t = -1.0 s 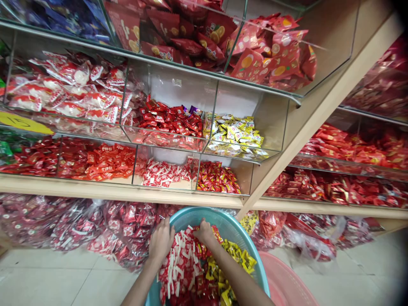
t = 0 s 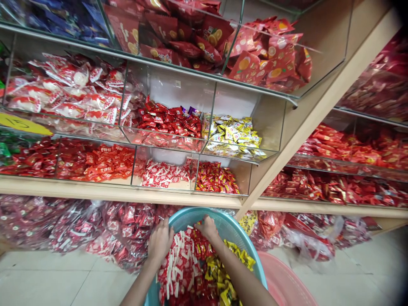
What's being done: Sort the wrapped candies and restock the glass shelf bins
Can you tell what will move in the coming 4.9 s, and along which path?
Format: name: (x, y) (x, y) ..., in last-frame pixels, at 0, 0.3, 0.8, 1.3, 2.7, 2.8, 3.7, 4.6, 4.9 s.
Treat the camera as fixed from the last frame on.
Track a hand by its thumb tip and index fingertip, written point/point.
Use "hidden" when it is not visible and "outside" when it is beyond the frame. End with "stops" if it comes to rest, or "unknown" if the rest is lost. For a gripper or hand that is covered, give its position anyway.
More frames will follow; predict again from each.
bunch of red and gold wrapped candies: hidden hidden hidden hidden hidden hidden (213, 167) (204, 172) (204, 171)
right hand: (197, 225)/(203, 220) (200, 222)/(204, 220) (200, 235)/(200, 224) (196, 237)/(195, 223) (203, 182)/(199, 181) (206, 171)/(203, 169) (209, 167)/(212, 164) (202, 175)/(203, 172) (200, 172)/(200, 168)

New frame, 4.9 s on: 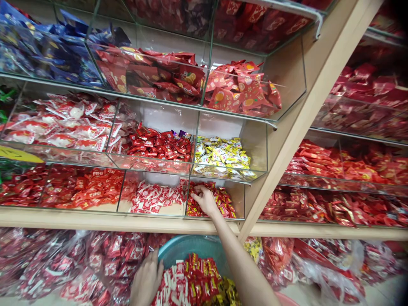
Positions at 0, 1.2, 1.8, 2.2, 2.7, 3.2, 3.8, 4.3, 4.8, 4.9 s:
bunch of red and gold wrapped candies: (198, 193) (198, 192) (206, 257) (208, 255) (207, 255) (207, 257) (212, 261) (215, 266) hidden hidden
right hand: (193, 194)/(193, 190) (194, 195)/(196, 188) (203, 264)/(203, 252) (209, 262)/(210, 259) (206, 259)/(209, 260) (205, 253)/(210, 254) (212, 256)/(219, 256) (220, 271)/(219, 264) (205, 269)/(200, 261) (208, 268)/(203, 260)

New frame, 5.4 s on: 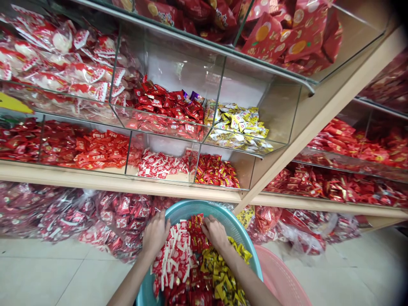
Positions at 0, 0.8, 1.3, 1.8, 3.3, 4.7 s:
right hand: (204, 225)/(203, 225) (194, 212)/(192, 213) (209, 174)/(204, 169) (204, 178)/(204, 174) (203, 177)/(207, 178) (201, 183)/(203, 180)

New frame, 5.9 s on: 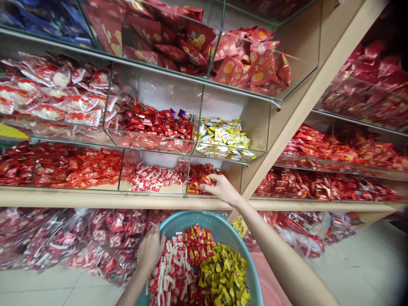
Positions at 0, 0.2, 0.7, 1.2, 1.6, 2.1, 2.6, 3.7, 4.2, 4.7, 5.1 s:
bunch of red and gold wrapped candies: (206, 181) (206, 209) (208, 226) (210, 225) (211, 229) (210, 228) (210, 228) (208, 232) hidden hidden hidden
right hand: (201, 187)/(210, 189) (203, 215)/(211, 217) (207, 232)/(211, 235) (210, 230)/(211, 231) (213, 233)/(214, 233) (212, 232)/(213, 232) (209, 232)/(213, 234) (208, 233)/(212, 232) (209, 227)/(212, 235) (207, 229)/(208, 236) (204, 224)/(210, 237)

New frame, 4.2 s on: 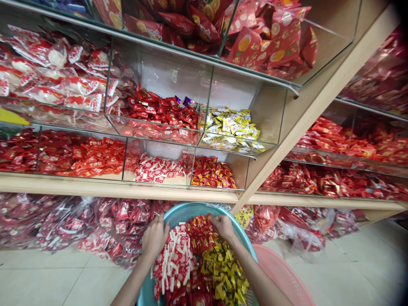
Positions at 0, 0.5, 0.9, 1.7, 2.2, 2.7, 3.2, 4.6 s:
bunch of red and gold wrapped candies: hidden hidden hidden hidden hidden (205, 176) (194, 181) (198, 180)
right hand: (212, 218)/(215, 226) (210, 220)/(211, 227) (207, 216)/(213, 228) (205, 182)/(202, 177) (203, 184)/(200, 179) (199, 181)/(203, 179) (194, 186)/(192, 183) (192, 185)/(195, 184)

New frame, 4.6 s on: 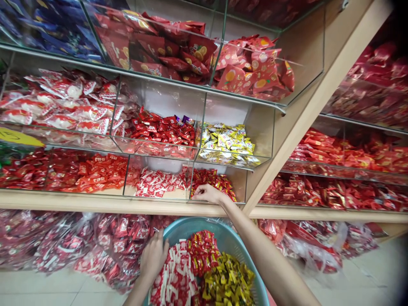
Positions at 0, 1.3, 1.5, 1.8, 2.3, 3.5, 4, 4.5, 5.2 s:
bunch of red and gold wrapped candies: (198, 193) (216, 228) (207, 249) (200, 254) (199, 256) hidden hidden hidden hidden
right hand: (193, 199)/(196, 197) (218, 230)/(214, 225) (206, 250)/(208, 256) (197, 253)/(203, 260) (196, 253)/(200, 262) (198, 217)/(197, 222) (193, 187)/(192, 186) (197, 187)/(195, 184) (203, 186)/(201, 185)

